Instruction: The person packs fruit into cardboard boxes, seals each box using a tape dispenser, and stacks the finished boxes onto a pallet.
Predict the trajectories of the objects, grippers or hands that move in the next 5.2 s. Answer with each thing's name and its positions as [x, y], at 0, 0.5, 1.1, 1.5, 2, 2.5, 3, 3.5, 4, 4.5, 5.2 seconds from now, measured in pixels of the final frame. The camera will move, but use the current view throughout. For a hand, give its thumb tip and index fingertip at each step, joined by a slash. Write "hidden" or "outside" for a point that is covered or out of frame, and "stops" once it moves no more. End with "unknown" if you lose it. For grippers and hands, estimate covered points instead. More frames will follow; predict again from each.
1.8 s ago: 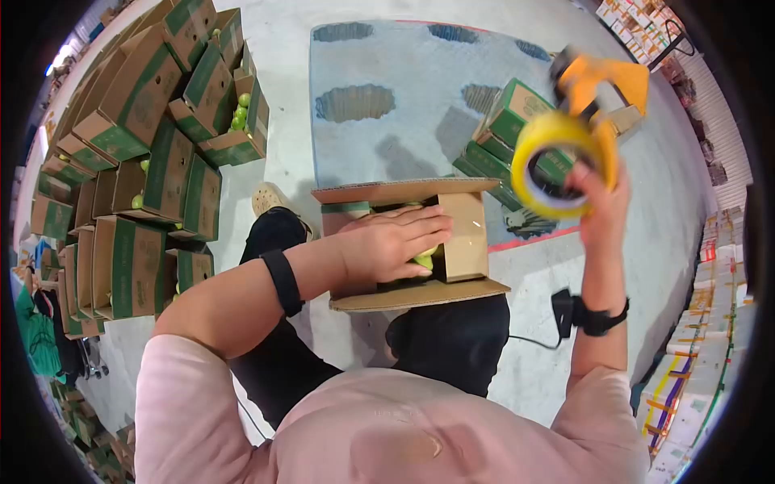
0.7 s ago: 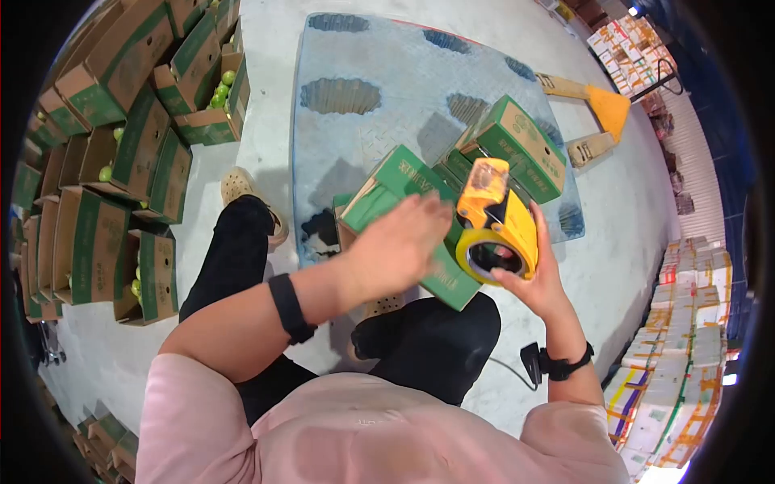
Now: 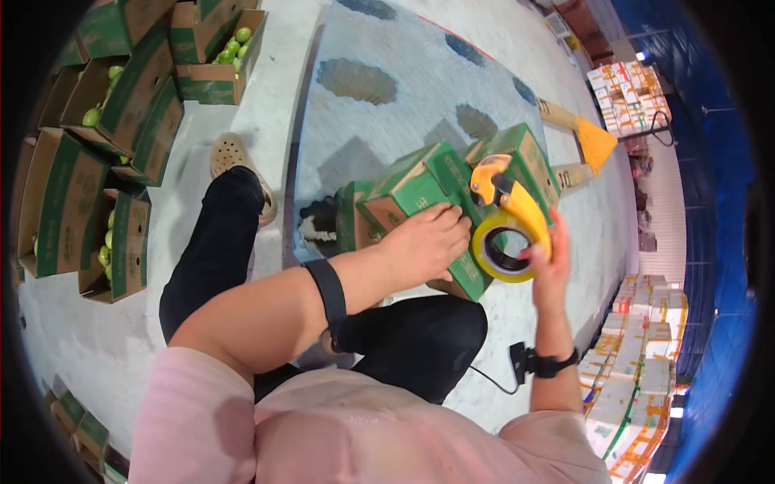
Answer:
orange tape dispenser with yellow tape roll: [509, 223] [367, 113] [511, 230] [522, 243] [506, 231] [517, 222] [504, 272] [503, 149] [550, 226] [519, 309] [521, 311]
green and brown cardboard fruit box: [426, 220] [428, 217] [440, 224] [449, 225] [449, 225] [455, 228] [460, 227] [465, 255] [466, 251] [477, 252] [511, 260]
left hand: [443, 277]/[465, 235] [442, 272]/[460, 230] [445, 276]/[468, 236] [514, 225]/[493, 218] [358, 117]/[346, 122] [432, 160]/[411, 165] [401, 156]/[417, 182] [401, 307]/[450, 264] [427, 294]/[463, 244] [444, 282]/[459, 248] [485, 257]/[512, 228]
right hand: [531, 246]/[549, 211] [333, 98]/[354, 85] [533, 253]/[550, 211] [536, 269]/[552, 236] [520, 258]/[533, 214] [530, 241]/[528, 199] [498, 278]/[506, 257] [499, 115]/[508, 118] [553, 194]/[554, 192] [542, 304]/[536, 297] [523, 322]/[518, 309]

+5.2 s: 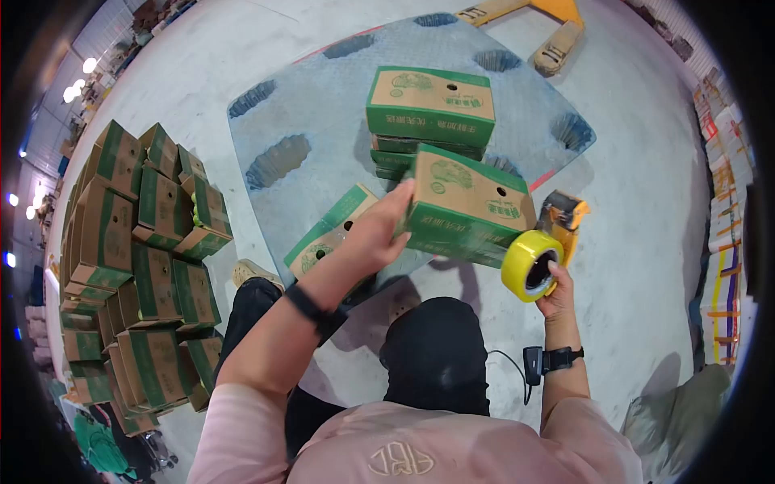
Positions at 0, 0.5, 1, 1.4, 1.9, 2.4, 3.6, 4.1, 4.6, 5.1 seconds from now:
orange tape dispenser with yellow tape roll: [541, 250] [498, 240] [505, 267] [463, 219] [465, 168] [367, 222] [457, 223] [374, 218] [402, 193] [354, 207]
green and brown cardboard fruit box: [466, 208] [443, 208] [456, 201] [422, 179] [393, 130] [327, 164] stops
green and brown cardboard fruit box: [151, 369] [151, 369] [151, 369] [151, 369] [151, 369] [151, 369] [284, 271] [282, 287] [296, 271] [268, 288]
taped green and brown cardboard box: [333, 242] [335, 263] [334, 250] stops
round yellow-green fruit: hidden hidden hidden hidden hidden hidden [328, 291] [323, 275] [281, 284] [242, 292]
left hand: [410, 235]/[412, 185] [388, 222]/[367, 214] [424, 212]/[411, 183] [390, 201]/[372, 191] [389, 153]/[382, 133] [159, 375]/[145, 373] [291, 322]/[285, 319] [303, 336]/[298, 325] [332, 275]/[342, 258] [240, 314]/[233, 283]
right hand: [550, 262]/[539, 248] [506, 253]/[506, 236] [521, 271]/[506, 261] [475, 221]/[473, 214] [474, 170]/[474, 165] [374, 210]/[370, 207] [468, 247]/[468, 225] [385, 239]/[390, 198] [409, 207]/[415, 184] [370, 236]/[373, 193]

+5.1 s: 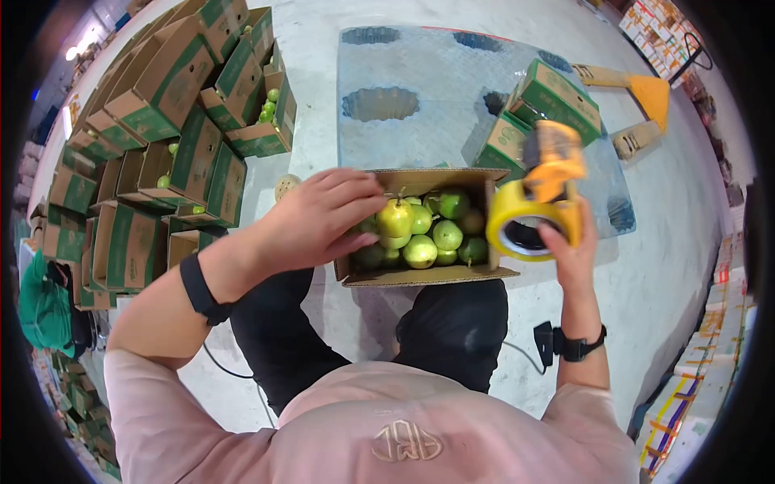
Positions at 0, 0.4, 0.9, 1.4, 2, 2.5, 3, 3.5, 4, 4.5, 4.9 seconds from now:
orange tape dispenser with yellow tape roll: [538, 200] [526, 186] [526, 194] [545, 177] [569, 189] [556, 185] [538, 198] [527, 181] [505, 182] [540, 193] [568, 206]
green and brown cardboard fruit box: [421, 227] [423, 206] [418, 221] [417, 189] [393, 151] [412, 196] [409, 227] [409, 227] [410, 208] [417, 220] [417, 220]
round yellow-green fruit: [395, 218] [427, 200] [420, 206] [415, 192] [416, 134] [418, 211] [425, 246] [452, 224] stops
round green fruit: hidden hidden hidden hidden hidden hidden hidden hidden hidden [394, 207] [482, 190]
left hand: [368, 239]/[384, 203] [413, 217]/[427, 194] [375, 278]/[359, 256] [389, 222]/[375, 208] [390, 197]/[370, 187] [388, 252]/[375, 239] [425, 250]/[426, 225] [434, 230]/[427, 202] [406, 225]/[421, 199] [388, 220]/[393, 193] [482, 207]/[490, 162]
right hand: [543, 229]/[557, 198] [527, 204]/[537, 185] [529, 213]/[539, 194] [550, 190]/[550, 184] [577, 202]/[578, 193] [560, 205]/[568, 185] [541, 215]/[550, 198] [533, 201]/[544, 180] [511, 209]/[524, 185] [546, 205]/[558, 185] [571, 220]/[575, 205]

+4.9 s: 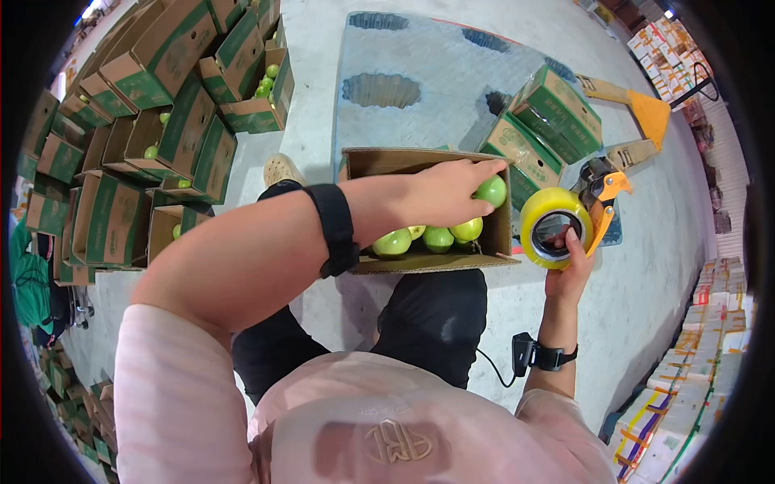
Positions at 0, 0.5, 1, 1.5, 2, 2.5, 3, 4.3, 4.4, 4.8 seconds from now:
orange tape dispenser with yellow tape roll: [569, 217] [555, 199] [492, 201] [578, 102] [479, 165] [456, 185] [524, 165] [489, 208] [487, 204] [472, 191]
green and brown cardboard fruit box: [426, 212] [426, 212] [420, 223] [422, 218] [420, 211] [415, 234] [437, 205] [425, 199] [425, 199] [435, 202]
left hand: [488, 208]/[499, 164] [472, 210]/[475, 178] [382, 256]/[396, 222] [437, 249]/[452, 214] [415, 245]/[416, 188] [388, 229]/[374, 182] [428, 139]/[415, 121] [443, 154]/[457, 171] [445, 147]/[449, 155] [381, 159]/[376, 160]
right hand: [571, 230]/[576, 216] [559, 217]/[569, 195] [506, 227]/[522, 191] [589, 123]/[591, 110] [494, 188]/[505, 158] [481, 217]/[492, 183] [549, 187]/[566, 141] [506, 244]/[520, 195] [505, 242]/[518, 191] [500, 209]/[487, 155]

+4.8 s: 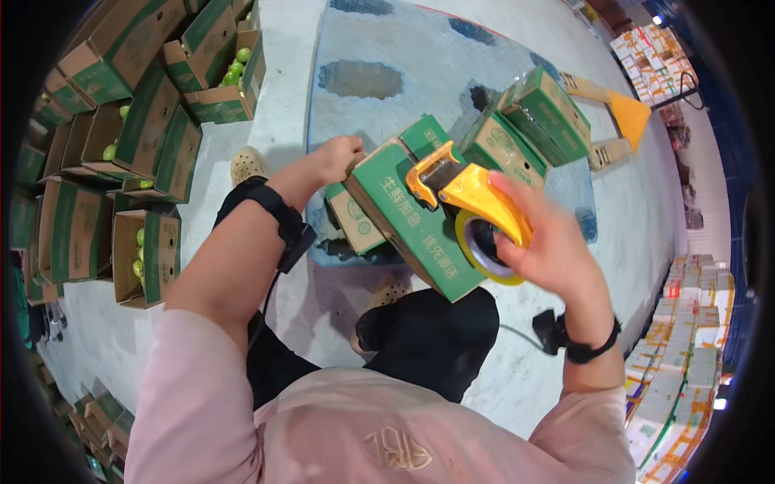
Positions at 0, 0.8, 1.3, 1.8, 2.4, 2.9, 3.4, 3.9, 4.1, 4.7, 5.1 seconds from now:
orange tape dispenser with yellow tape roll: [478, 215] [479, 292] [517, 194] [482, 105] [556, 250] [585, 261] [578, 217] [581, 222] [505, 207] [470, 231] [455, 226]
green and brown cardboard fruit box: [421, 208] [438, 202] [443, 254] [436, 221] [442, 195] [453, 218] [511, 210] [543, 147] stops
taped green and brown cardboard box: [356, 220] [356, 220] [356, 220] [356, 220] [356, 220] [356, 220] [356, 220] [356, 220] [356, 220] [396, 221] [366, 232]
left hand: [364, 160]/[357, 160] [428, 139]/[401, 124] [391, 266]/[407, 213] [415, 307]/[448, 245] [421, 268]/[445, 200] [413, 283]/[439, 221] [496, 225]/[477, 155] [490, 140]/[480, 113] [262, 156]/[249, 141] [353, 208]/[344, 193] [302, 242]/[289, 209]
right hand: [507, 236]/[499, 176] [477, 309]/[486, 280] [513, 227]/[556, 197] [473, 69]/[486, 66] [556, 225]/[556, 215] [606, 278]/[593, 255] [582, 241]/[578, 215] [571, 236]/[572, 219] [516, 226]/[507, 205] [484, 241]/[474, 224] [471, 230]/[458, 226]

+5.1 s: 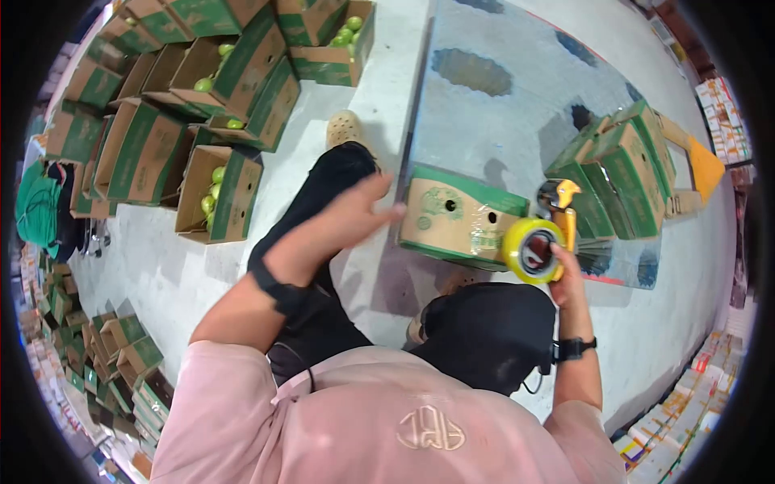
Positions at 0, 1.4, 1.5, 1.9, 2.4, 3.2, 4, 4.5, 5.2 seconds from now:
orange tape dispenser with yellow tape roll: [541, 237] [618, 235] [573, 251] [607, 223] [688, 153] [657, 221] [456, 26] [506, 136] [551, 307]
green and brown cardboard fruit box: hidden [473, 250] [496, 248] [503, 236] [489, 224] [504, 229] [480, 215] [481, 230] [497, 251]
left hand: [397, 212]/[390, 176] [433, 311]/[428, 304] [448, 316]/[448, 309] [512, 270]/[570, 209] [510, 293]/[527, 266] [468, 170]/[465, 132] [484, 288]/[514, 238] [479, 286]/[508, 242] [484, 257]/[491, 216]
right hand: [556, 245]/[543, 239] [612, 276]/[637, 254] [580, 284]/[606, 258] [613, 252]/[620, 223] [686, 185]/[695, 166] [642, 268]/[661, 242] [430, 13]/outside [484, 106]/[495, 79] [546, 324]/[558, 292]

